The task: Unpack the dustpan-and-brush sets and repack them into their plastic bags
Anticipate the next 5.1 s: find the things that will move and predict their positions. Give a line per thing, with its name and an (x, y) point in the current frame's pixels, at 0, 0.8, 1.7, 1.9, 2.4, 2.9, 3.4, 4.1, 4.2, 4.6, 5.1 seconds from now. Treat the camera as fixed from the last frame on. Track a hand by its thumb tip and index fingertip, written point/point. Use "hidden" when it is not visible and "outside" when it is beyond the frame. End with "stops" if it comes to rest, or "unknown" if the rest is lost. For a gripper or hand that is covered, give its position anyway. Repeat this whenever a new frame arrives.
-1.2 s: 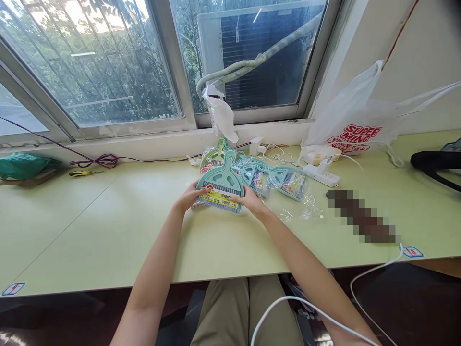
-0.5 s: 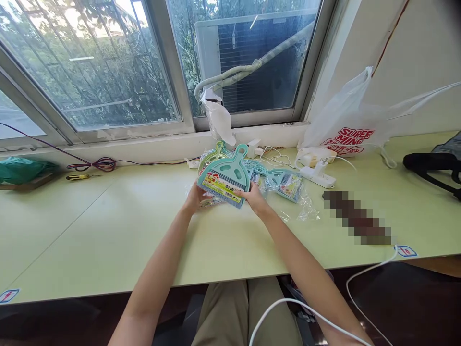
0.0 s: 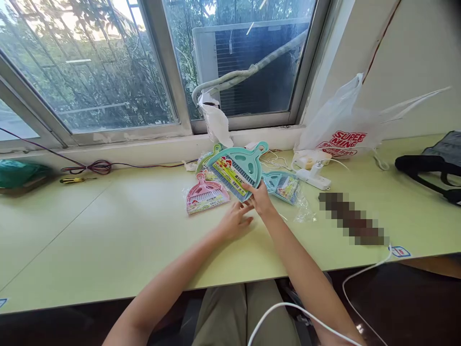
teal dustpan-and-brush set: (237, 171) (236, 171) (231, 178) (230, 179) (228, 180) (227, 180) (227, 180) (227, 180) (227, 180) (229, 179) (237, 176)
clear plastic bag: (282, 208) (265, 193) (218, 188) (216, 189) (211, 188) (210, 188) (210, 189) (209, 189) (209, 189) (208, 189) (201, 188)
left hand: (250, 218)/(256, 209) (244, 204)/(247, 204) (211, 178)/(214, 173) (209, 179)/(215, 174) (219, 186)/(213, 178) (220, 186)/(214, 180) (218, 186)/(213, 179) (219, 186)/(213, 180) (219, 186)/(213, 180) (217, 184)/(216, 179) (220, 202)/(222, 188)
right hand: (241, 185)/(248, 176) (240, 184)/(248, 176) (235, 190)/(241, 180) (234, 191)/(241, 180) (232, 193)/(238, 181) (232, 193)/(238, 181) (232, 193)/(236, 181) (232, 195)/(237, 182) (232, 195)/(237, 183) (233, 194)/(238, 182) (239, 188)/(246, 179)

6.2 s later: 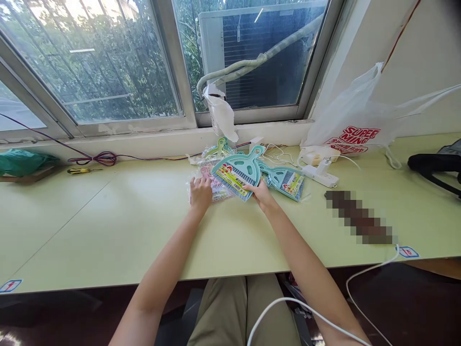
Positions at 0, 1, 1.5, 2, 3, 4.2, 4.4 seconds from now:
teal dustpan-and-brush set: (239, 173) (233, 179) (226, 192) (220, 202) (217, 211) (214, 222) (214, 219)
clear plastic bag: (209, 181) (202, 178) (199, 175) (206, 168) (209, 168) stops
left hand: (210, 186)/(216, 182) (200, 187)/(208, 182) (188, 181)/(183, 178) (190, 173)/(191, 172) (188, 171)/(190, 168) (179, 169)/(186, 170) (183, 169)/(192, 171)
right hand: (242, 187)/(247, 174) (238, 192)/(242, 180) (235, 203)/(233, 187) (233, 213)/(225, 198) (234, 219)/(222, 203) (233, 225)/(219, 211) (232, 224)/(219, 209)

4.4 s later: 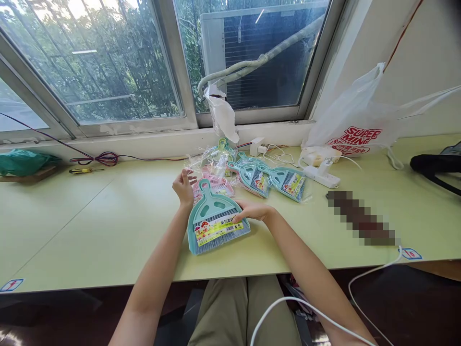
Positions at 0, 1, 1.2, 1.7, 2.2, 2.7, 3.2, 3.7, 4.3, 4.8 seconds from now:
teal dustpan-and-brush set: (215, 219) (217, 206) (220, 201) (220, 201) (223, 192) (221, 197) (223, 192) (225, 188) (226, 196) (230, 188)
clear plastic bag: (213, 168) (217, 166) (220, 166) (220, 167) (222, 167) (221, 168) (220, 168) (219, 168) (223, 173) (225, 173)
left hand: (184, 169)/(193, 171) (198, 170)/(203, 173) (202, 173)/(205, 171) (203, 173)/(204, 167) (208, 183)/(209, 171) (206, 179)/(214, 183) (207, 179)/(215, 180) (206, 179)/(215, 183) (218, 190)/(219, 178) (220, 191)/(217, 173)
right hand: (232, 224)/(219, 210) (231, 214)/(224, 201) (231, 210)/(226, 200) (232, 210)/(227, 201) (234, 203)/(231, 192) (232, 207)/(227, 197) (234, 203)/(231, 191) (236, 200)/(233, 186) (239, 206)/(232, 190) (241, 198)/(240, 184)

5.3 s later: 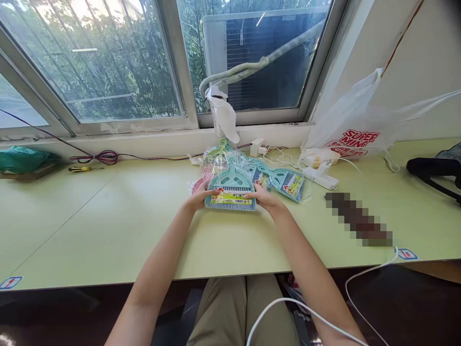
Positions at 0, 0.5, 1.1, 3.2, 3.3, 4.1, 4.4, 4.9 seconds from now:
teal dustpan-and-brush set: (231, 187) (228, 179) (235, 180) stops
clear plastic bag: (226, 173) (223, 168) (229, 171) (234, 176) (232, 176) (236, 177) stops
left hand: (221, 193)/(220, 178) (219, 184)/(213, 172) (228, 189)/(222, 177) (229, 183)/(231, 182) (225, 180)/(229, 181) (233, 189)/(232, 186) stops
right hand: (242, 198)/(240, 185) (245, 179)/(244, 172) (240, 185)/(246, 182) stops

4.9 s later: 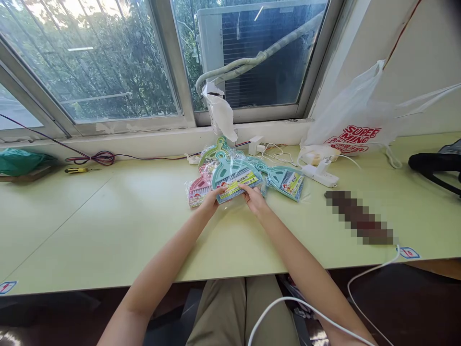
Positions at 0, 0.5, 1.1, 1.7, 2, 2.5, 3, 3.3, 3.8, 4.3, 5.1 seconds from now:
left hand: (228, 188)/(227, 185) (232, 189)/(237, 190) (232, 188)/(232, 180) (234, 190)/(233, 184) (234, 191)/(233, 187) (231, 190)/(229, 185) (232, 190)/(230, 185) (236, 188)/(238, 185) (222, 179)/(230, 179) (228, 181)/(235, 183) (236, 191)/(237, 183)

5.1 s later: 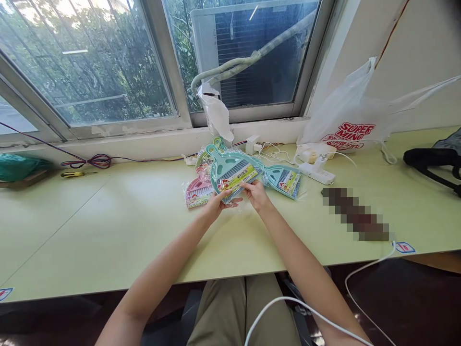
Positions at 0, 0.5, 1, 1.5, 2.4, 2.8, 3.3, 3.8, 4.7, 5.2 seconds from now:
teal dustpan-and-brush set: (233, 175) (233, 175) (233, 175) (233, 176) (232, 176) (232, 176) (232, 176) (220, 173) (223, 177) (226, 175)
clear plastic bag: (233, 176) (232, 176) (232, 176) (232, 177) (232, 177) (232, 177) (232, 177) (220, 173) (223, 177) (226, 175)
left hand: (233, 191)/(234, 183) (232, 192)/(232, 185) (231, 191)/(229, 185) (231, 192)/(228, 184) (230, 191)/(229, 185) (232, 192)/(232, 188) (232, 193)/(233, 187) (214, 186)/(215, 182) (215, 190)/(217, 186) (223, 191)/(223, 188)
right hand: (238, 182)/(243, 177) (238, 184)/(242, 178) (239, 184)/(244, 179) (239, 185)/(244, 180) (237, 186)/(241, 180) (239, 186)/(243, 180) (240, 185)/(242, 180) (260, 179)/(255, 167) (249, 173)/(243, 174) (255, 172)/(250, 172)

